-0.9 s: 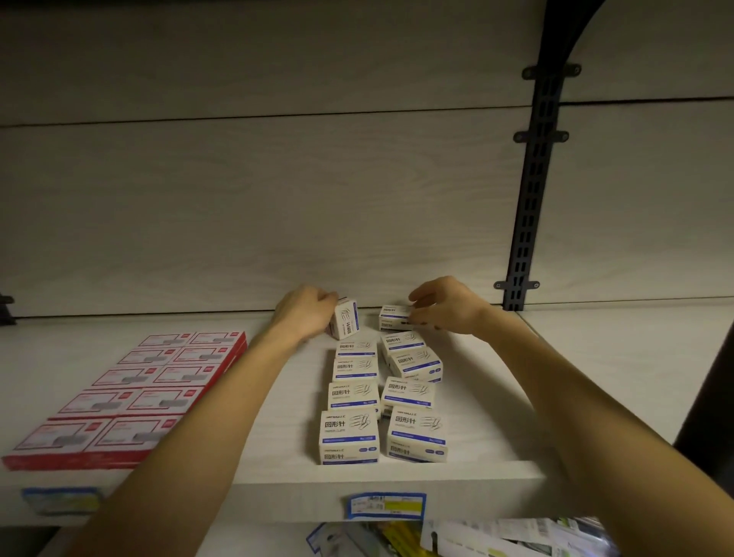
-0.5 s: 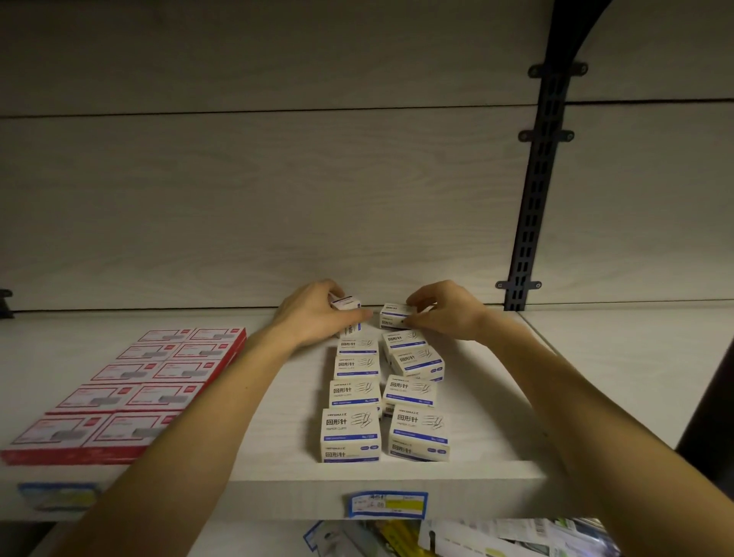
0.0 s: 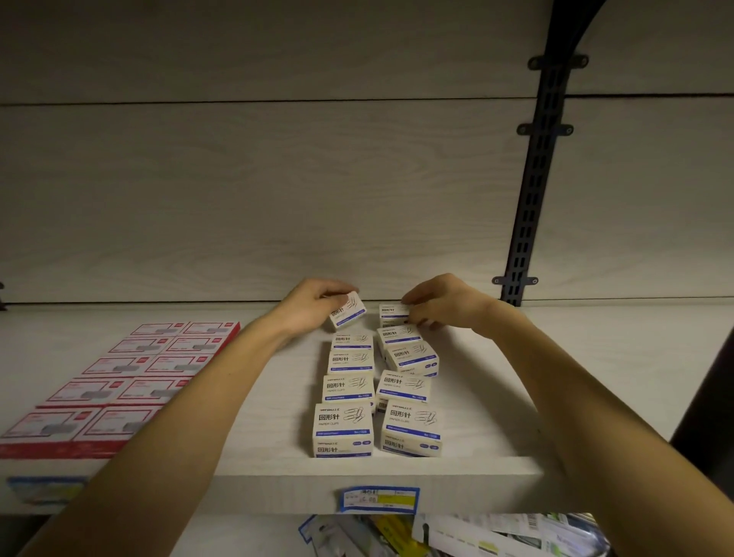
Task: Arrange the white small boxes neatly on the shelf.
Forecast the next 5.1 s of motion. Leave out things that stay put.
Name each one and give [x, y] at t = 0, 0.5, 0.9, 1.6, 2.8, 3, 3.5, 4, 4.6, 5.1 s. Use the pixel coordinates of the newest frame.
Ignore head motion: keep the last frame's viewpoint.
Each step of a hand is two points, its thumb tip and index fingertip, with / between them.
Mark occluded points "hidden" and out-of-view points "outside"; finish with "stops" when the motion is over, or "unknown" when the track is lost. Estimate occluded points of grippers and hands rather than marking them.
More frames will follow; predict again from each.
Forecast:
small white box with blue stripe: [347, 310] [360, 321] [365, 324] hidden [345, 336] [345, 336] [345, 336] [345, 336] [356, 331] [363, 328]
small white box with blue stripe: [395, 314] [389, 316] [387, 322] [389, 330] [386, 334] [386, 334] [386, 334] [386, 334] [388, 325] [386, 326]
small white box with blue stripe: [413, 358] [413, 358] [412, 360] [404, 356] [391, 366] stops
small white box with blue stripe: [349, 388] [349, 388] [349, 388] [359, 380] [352, 385] [345, 391] [345, 391] [349, 384] [357, 375] [357, 375]
small white box with blue stripe: [343, 428] [343, 428] [343, 428] [343, 428] [358, 419] [347, 424] [349, 422] [362, 412] stops
small white box with blue stripe: [412, 428] [412, 428] [412, 428] [412, 428] [397, 420] [403, 422] [401, 425] [399, 414] [414, 414] [414, 414]
left hand: [344, 299]/[356, 292] [354, 312]/[368, 312] [365, 317]/[375, 318] [378, 352]/[383, 330] [361, 390]/[354, 347] [356, 431]/[342, 361] [346, 430]/[348, 375] [354, 395]/[349, 348] [355, 329]/[350, 306] [358, 336]/[354, 312]
right hand: [412, 316]/[404, 305] [392, 308]/[393, 308] [396, 317]/[395, 309] [407, 335]/[409, 319] [395, 399]/[411, 398] [420, 417]/[428, 414] [396, 446]/[401, 418] [391, 386]/[402, 391] [390, 313]/[393, 299] [391, 324]/[381, 319]

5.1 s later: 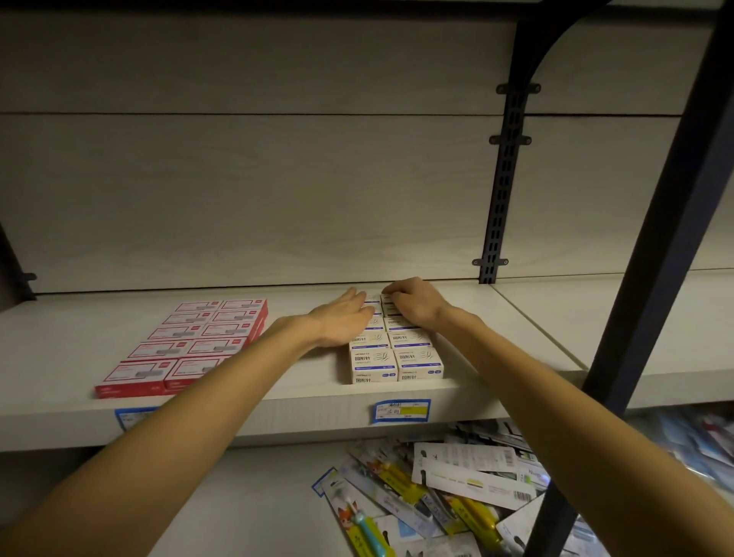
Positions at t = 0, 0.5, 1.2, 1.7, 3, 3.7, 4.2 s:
left hand: [369, 305]/[362, 289] [371, 317]/[366, 299] [362, 299]/[362, 307] [368, 312]/[365, 313] [366, 322]/[357, 301] [374, 339]/[362, 311] [370, 357]/[369, 332]
right hand: [395, 296]/[384, 294] [405, 310]/[410, 296] [402, 303]/[405, 298] [406, 296]/[413, 287] [396, 321]/[396, 323] [403, 338]/[410, 340] [413, 356]/[415, 352]

